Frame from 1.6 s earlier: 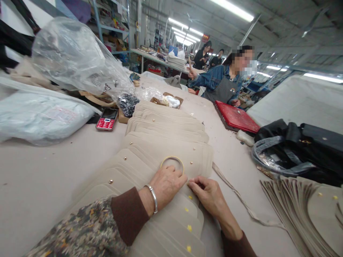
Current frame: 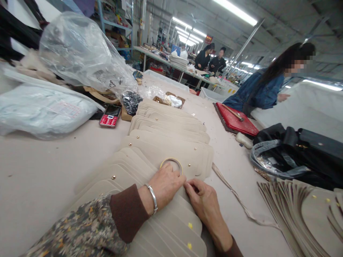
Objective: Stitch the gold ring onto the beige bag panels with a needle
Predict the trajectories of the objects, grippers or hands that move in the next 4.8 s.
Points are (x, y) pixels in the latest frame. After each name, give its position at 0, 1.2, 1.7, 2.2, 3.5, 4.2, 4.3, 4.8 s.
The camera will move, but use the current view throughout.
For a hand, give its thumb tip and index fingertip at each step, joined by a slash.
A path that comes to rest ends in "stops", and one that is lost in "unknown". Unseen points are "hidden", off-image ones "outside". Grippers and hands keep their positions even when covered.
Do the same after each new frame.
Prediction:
thin yellow tape roll (gold ring): (171, 170) (178, 174) (173, 167) (171, 168) (177, 171) (182, 172) (183, 170) (174, 166)
left hand: (178, 182)/(178, 187) (188, 183)/(186, 184) (182, 182)/(182, 186) (178, 182)/(179, 186) (189, 179)/(198, 171) (192, 181)/(189, 186) (192, 179)/(189, 185) (182, 178)/(182, 182)
right hand: (188, 184)/(186, 190) (197, 187)/(189, 189) (196, 176)/(194, 179) (192, 177)/(189, 180) (190, 188)/(188, 190) (200, 184)/(196, 184) (198, 181)/(196, 185) (199, 177)/(196, 181)

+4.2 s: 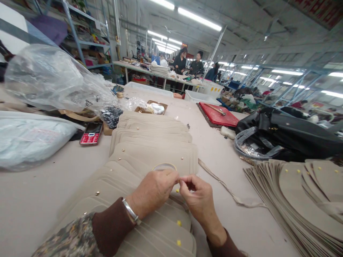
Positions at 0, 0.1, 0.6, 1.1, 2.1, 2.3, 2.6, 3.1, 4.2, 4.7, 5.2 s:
thin yellow tape roll (gold ring): (166, 174) (166, 173) (160, 170) (160, 171) (161, 169) (164, 175) (167, 176) (167, 173) (162, 173) (161, 173) (166, 171)
left hand: (175, 181)/(174, 186) (175, 179)/(174, 185) (169, 181)/(170, 184) (169, 182)/(169, 184) (168, 178)/(169, 182) (174, 181)/(182, 172) (176, 184)/(182, 173) (177, 182)/(176, 188) (171, 185)/(172, 187) (169, 182)/(171, 186) (173, 177)/(179, 175)
right hand: (183, 182)/(179, 183) (181, 179)/(180, 183) (184, 176)/(184, 180) (181, 177)/(181, 180) (184, 193)/(182, 200) (186, 181)/(182, 180) (183, 184)/(177, 185) (182, 180)/(182, 185) (185, 174)/(186, 169) (184, 174)/(181, 177) (184, 185)/(181, 189)

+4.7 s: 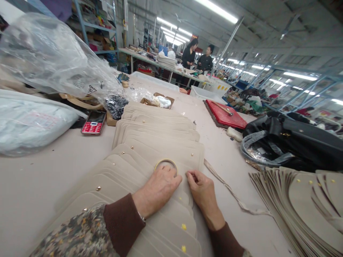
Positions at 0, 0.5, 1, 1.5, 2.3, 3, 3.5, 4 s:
thin yellow tape roll (gold ring): (166, 171) (173, 171) (174, 176) (174, 175) (166, 170) (166, 169) (158, 157) (156, 161)
left hand: (174, 181)/(176, 185) (181, 178)/(187, 176) (186, 189)/(193, 179) (184, 182)/(183, 190) (174, 183)/(175, 186) (173, 180)/(175, 184) (162, 168)/(169, 170) (161, 170)/(166, 173)
right hand: (190, 174)/(186, 177) (189, 185)/(186, 189) (193, 189)/(186, 190) (190, 181)/(190, 186) (191, 175)/(190, 180) (192, 176)/(190, 180) (190, 177)/(185, 177) unknown

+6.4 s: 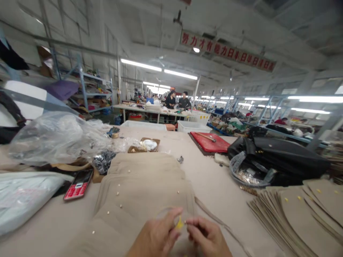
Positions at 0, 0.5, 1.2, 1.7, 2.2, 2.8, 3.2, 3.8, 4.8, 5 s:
thin yellow tape roll (gold ring): (168, 218) (166, 225) (162, 224) (158, 224) (159, 222) (155, 224) (154, 220) (161, 227) (159, 216) (158, 215)
left hand: (174, 234)/(182, 215) (177, 241)/(183, 223) (178, 240)/(177, 252) (169, 238)/(171, 245) (168, 241)/(172, 245) (164, 239)/(169, 244) (163, 231)/(168, 238) (174, 236)/(180, 215) (171, 230)/(172, 235) (168, 230)/(169, 233)

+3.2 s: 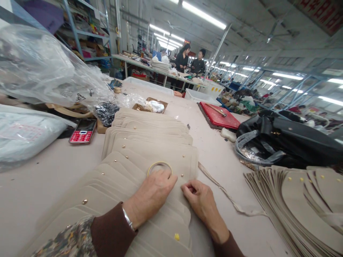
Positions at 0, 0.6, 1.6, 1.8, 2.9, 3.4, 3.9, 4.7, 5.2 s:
thin yellow tape roll (gold ring): (160, 173) (167, 179) (164, 170) (162, 169) (162, 171) (166, 172) (168, 176) (169, 175) (164, 173)
left hand: (168, 182)/(171, 187) (179, 188)/(187, 174) (174, 182)/(175, 186) (171, 181)/(172, 183) (170, 181)/(172, 185) (174, 181)/(182, 176) (177, 185)/(185, 171) (178, 183)/(177, 188) (172, 185)/(174, 187)
right hand: (186, 186)/(185, 191) (189, 188)/(184, 187) (186, 176)/(186, 180) (184, 176)/(184, 181) (184, 176)/(182, 179) (183, 190)/(180, 195) (186, 185)/(181, 183) (187, 172)/(187, 175) (184, 169)/(183, 172)

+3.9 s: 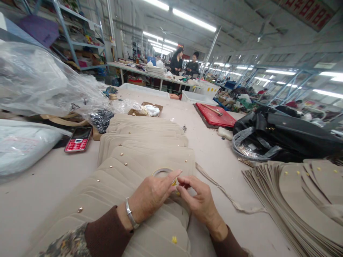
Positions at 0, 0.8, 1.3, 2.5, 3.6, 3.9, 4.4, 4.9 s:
thin yellow tape roll (gold ring): (163, 178) (165, 178) (160, 176) (162, 174) (162, 173) (159, 171) (157, 179) (157, 179)
left hand: (173, 187)/(180, 173) (174, 185)/(174, 190) (169, 187)/(171, 190) (171, 182)/(176, 176) (173, 178)/(172, 182) (166, 180)/(168, 184) (161, 190)/(166, 195) (163, 190)/(166, 194)
right hand: (182, 187)/(177, 184) (183, 173)/(184, 176) (180, 170)/(180, 174) (181, 191)/(178, 193) (190, 176)/(190, 179) (189, 173)/(189, 177) (187, 198)/(188, 203) (187, 199)/(187, 198)

